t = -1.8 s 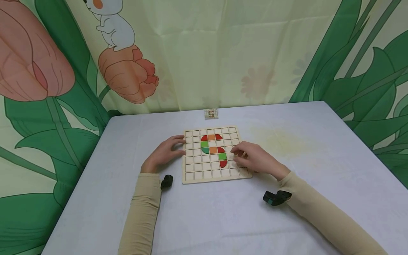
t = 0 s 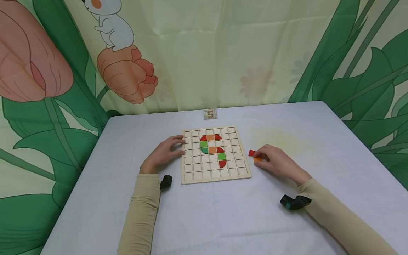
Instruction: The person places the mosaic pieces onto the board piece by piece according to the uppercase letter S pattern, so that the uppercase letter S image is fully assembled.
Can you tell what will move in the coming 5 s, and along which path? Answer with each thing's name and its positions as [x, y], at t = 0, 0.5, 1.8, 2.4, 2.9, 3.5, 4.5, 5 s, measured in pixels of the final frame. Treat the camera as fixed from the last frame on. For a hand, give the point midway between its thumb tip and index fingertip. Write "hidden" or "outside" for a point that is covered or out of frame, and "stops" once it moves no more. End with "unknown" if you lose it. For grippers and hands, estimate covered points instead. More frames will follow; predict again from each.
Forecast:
orange square mosaic piece: [258, 160] [263, 153] [229, 156] [216, 164] stops
right hand: [258, 162] [264, 154] [230, 157] [216, 166] [215, 167] [214, 167] [217, 164] [251, 147]

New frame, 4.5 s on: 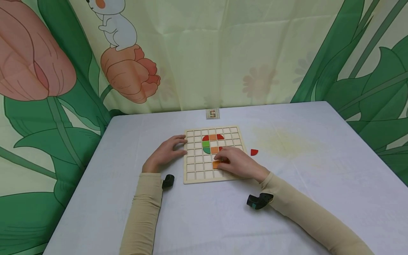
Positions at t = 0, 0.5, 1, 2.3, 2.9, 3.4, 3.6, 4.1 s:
red quarter-circle mosaic piece: [254, 152] [254, 152] [254, 152] [251, 152] [252, 150] [240, 149] [231, 153] [213, 163]
right hand: [219, 164] [254, 148] [264, 152] [254, 153] [254, 152] [242, 151] [233, 155] [215, 166]

